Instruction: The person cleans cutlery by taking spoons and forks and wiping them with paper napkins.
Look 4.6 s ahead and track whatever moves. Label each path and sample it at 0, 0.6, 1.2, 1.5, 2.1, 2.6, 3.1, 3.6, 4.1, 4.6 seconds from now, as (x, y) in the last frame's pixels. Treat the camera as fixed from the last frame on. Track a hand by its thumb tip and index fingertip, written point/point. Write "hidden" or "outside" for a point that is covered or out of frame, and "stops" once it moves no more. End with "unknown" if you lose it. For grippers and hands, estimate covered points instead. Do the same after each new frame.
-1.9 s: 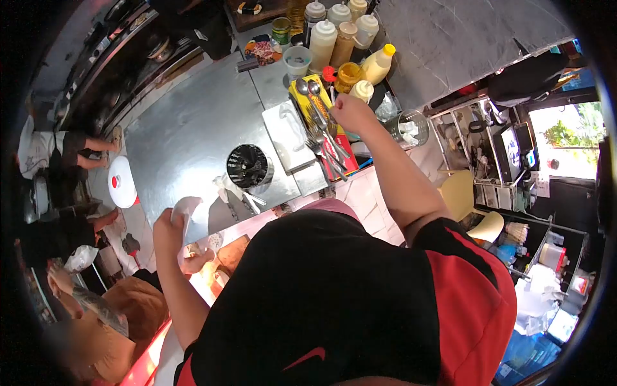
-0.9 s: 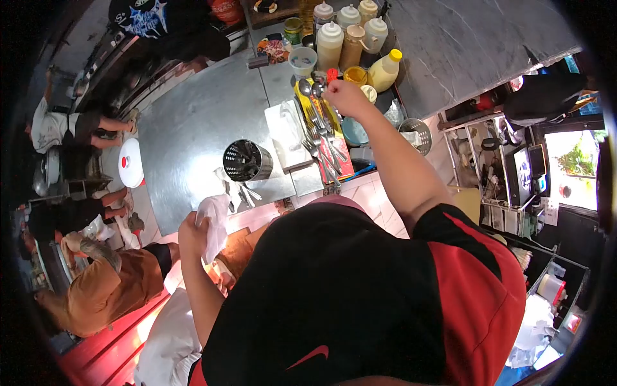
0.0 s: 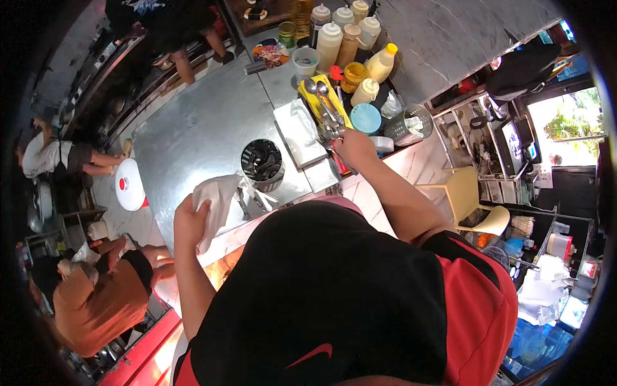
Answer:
white paper napkin: (216, 205) (227, 196) (255, 203) (264, 203) (260, 196) (254, 196) (251, 182) (242, 180) (239, 178) (237, 180)
metal spoon and fork pair: (336, 141) (253, 176) (263, 179) (270, 176) (268, 184) (262, 190) (256, 188) (255, 183) (265, 172) (268, 180)
left hand: (206, 202)/(203, 197) (207, 187)/(211, 175) (242, 187)/(242, 177) (256, 186)/(253, 177) (243, 182)/(242, 178) (237, 186)/(237, 179) (229, 185)/(229, 176) (230, 181)/(229, 174) (213, 177)/(220, 169) (201, 182)/(225, 160)
right hand: (338, 142)/(343, 141) (267, 183)/(267, 183) (270, 186)/(275, 183) (279, 183)/(285, 179) (274, 187)/(280, 191) (271, 175)/(280, 175) (274, 163)/(261, 160) (277, 155)/(283, 146) (280, 176)/(282, 179) (285, 181)/(275, 162)

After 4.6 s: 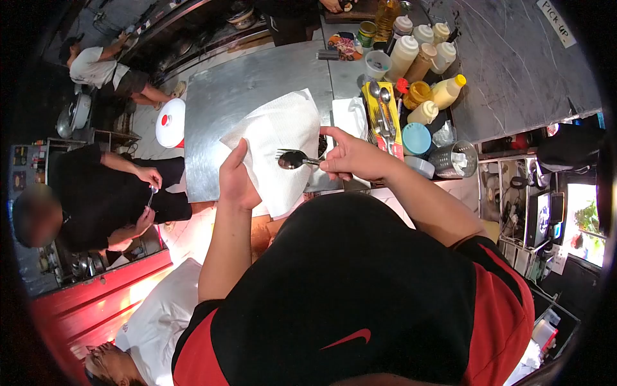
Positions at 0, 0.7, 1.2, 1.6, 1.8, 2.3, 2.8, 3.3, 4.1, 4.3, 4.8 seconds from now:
white paper napkin: (278, 150) (283, 149) (308, 132) (315, 135) (318, 136) (311, 162) (312, 162) (308, 161) (309, 177) stops
metal spoon and fork pair: (307, 161) (312, 154) (326, 155) (338, 156) hidden hidden hidden hidden (346, 165) (342, 163) (335, 157)
left hand: (244, 140)/(273, 128) (251, 146)/(256, 139) (300, 168)/(301, 156) (320, 171)/(312, 157) (325, 172)/(315, 157) (307, 159)/(309, 153) (307, 157)/(309, 151) (302, 157)/(305, 148) (296, 160)/(298, 159) (298, 160)/(300, 159) (302, 159)/(302, 145)
right hand: (322, 167)/(319, 147) (327, 160)/(329, 158) (325, 158)/(326, 155) (330, 151)/(333, 152) (326, 154)/(333, 156) (327, 163)/(333, 164) (322, 162)/(323, 158) (319, 169)/(309, 156) (317, 146)/(323, 154) (314, 166)/(327, 167) (318, 161)/(324, 158)

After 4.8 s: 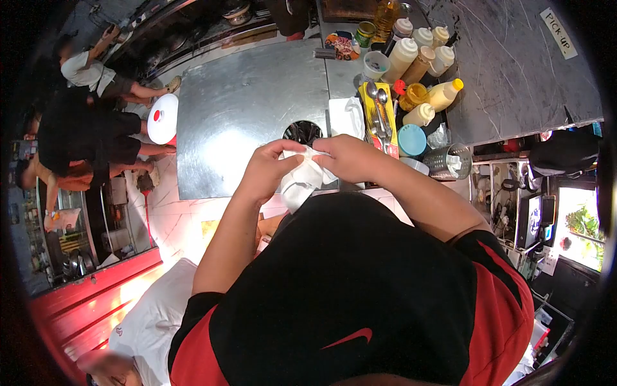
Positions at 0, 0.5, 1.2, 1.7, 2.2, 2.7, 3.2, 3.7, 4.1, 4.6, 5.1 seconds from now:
white paper napkin: (304, 176) (295, 166) (293, 163) (293, 160) (295, 156) (292, 156) (287, 153) (282, 157) (274, 150) (269, 149) (266, 142)
left hand: (299, 159)/(300, 145) (296, 151)/(301, 146) (284, 159)/(293, 151) (283, 155)/(293, 149) (287, 154)/(294, 144) (288, 148)/(295, 142) (285, 149)/(290, 147) (285, 154)/(292, 154) (275, 149)/(282, 147) (269, 149)/(277, 142) (260, 143)/(266, 143)
right hand: (316, 162)/(322, 158) (318, 151)/(320, 152) (318, 160)/(325, 162) (316, 157)/(318, 156) (321, 159)/(321, 153) (319, 164)/(315, 154) (299, 163)/(306, 152) (295, 152)/(312, 176) (278, 157)/(297, 174) (278, 153)/(288, 162) (271, 155)/(283, 153)

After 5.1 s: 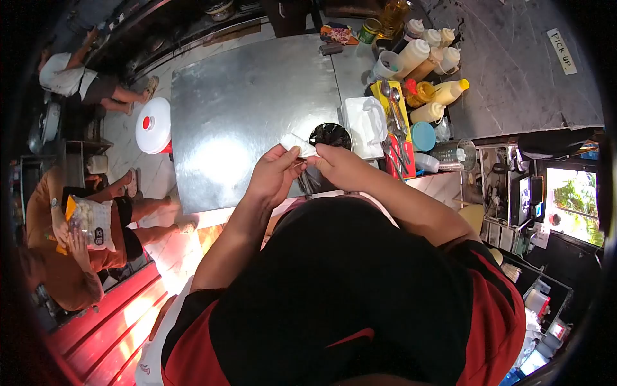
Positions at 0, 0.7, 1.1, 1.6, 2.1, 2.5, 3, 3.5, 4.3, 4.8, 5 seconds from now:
white paper napkin: (301, 148) (284, 128) (289, 160) (295, 168) (299, 171) (297, 165) (299, 158) (296, 163) stops
metal spoon and fork pair: hidden hidden hidden hidden (318, 195) (305, 187) stops
white paper napkin: (365, 124) (365, 124) (365, 124) (365, 124) (365, 124) (365, 124) (365, 124) (367, 124) (355, 144) (303, 192) (292, 190)
left hand: (294, 149)/(299, 148) (276, 126)/(284, 123) (280, 154)/(285, 153) (299, 171)/(299, 170) (298, 169)/(296, 167) (297, 156)/(295, 149) (300, 150)/(301, 138) (289, 145)/(285, 136) (344, 152)/(338, 141) (308, 186)/(299, 167) (287, 181)/(284, 168)
right hand: (308, 161)/(317, 158) (283, 158)/(295, 163) (282, 172)/(304, 190) (308, 183)/(317, 184) (315, 190)/(312, 195) (312, 193)/(313, 193) (382, 144)/(387, 152) (380, 111)/(386, 117) (391, 170)/(386, 160) (373, 103)/(372, 105) (378, 102)/(380, 105)

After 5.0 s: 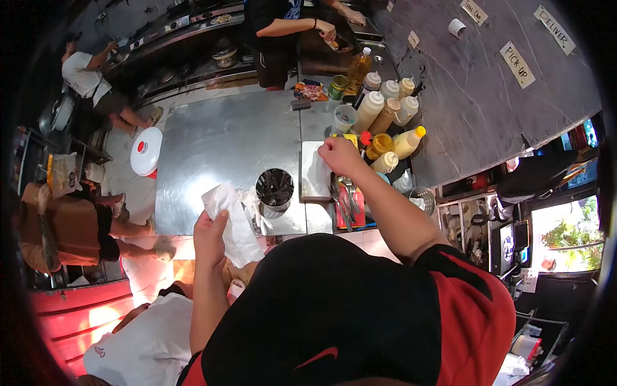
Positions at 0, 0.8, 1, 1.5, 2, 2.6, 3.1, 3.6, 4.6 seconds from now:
white paper napkin: (232, 223) (273, 171) (273, 180) (280, 189) (291, 176) (294, 193) (304, 204) (312, 213) (312, 222)
left hand: (225, 212)/(226, 202) (243, 180)/(249, 172) (238, 180)/(249, 177) (238, 176)/(253, 171) (272, 200)/(277, 176) (277, 220)/(274, 203) (296, 229)/(278, 198) (293, 233)/(292, 223) (297, 235)/(294, 218)
right hand: (321, 151)/(326, 155) (307, 149)/(310, 157) (307, 162)/(307, 169) (312, 180)/(324, 188) (307, 186)/(300, 155) (321, 184)/(317, 176) (326, 196)/(322, 190) (336, 206)/(336, 171) (335, 209)/(329, 190)

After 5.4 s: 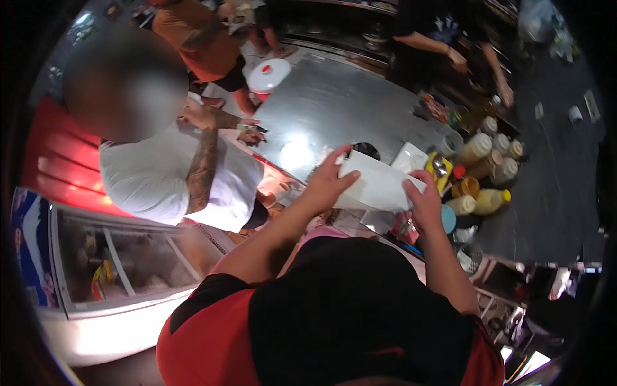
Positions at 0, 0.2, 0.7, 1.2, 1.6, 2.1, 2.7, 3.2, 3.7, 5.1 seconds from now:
white paper napkin: (378, 184) (374, 184) (375, 187) (380, 189) (380, 187) (388, 199) (399, 199) (396, 197) (351, 172) (333, 146)
left hand: (359, 175)/(353, 148) (348, 166)/(347, 162) (348, 168)/(349, 163) (359, 176)/(357, 156) (361, 177)/(358, 166) (380, 197)/(380, 178) (374, 184)/(378, 185) (355, 187)/(365, 173) (336, 170)/(333, 168) (323, 145)/(325, 146)
right hand: (407, 183)/(412, 175) (408, 181)/(411, 176) (409, 184)/(410, 181) (409, 186)/(411, 181) (411, 189)/(416, 182) (393, 204)/(396, 198) (421, 184)/(420, 173) (416, 195)/(414, 185) (440, 177)/(442, 184) (440, 194)/(440, 201)

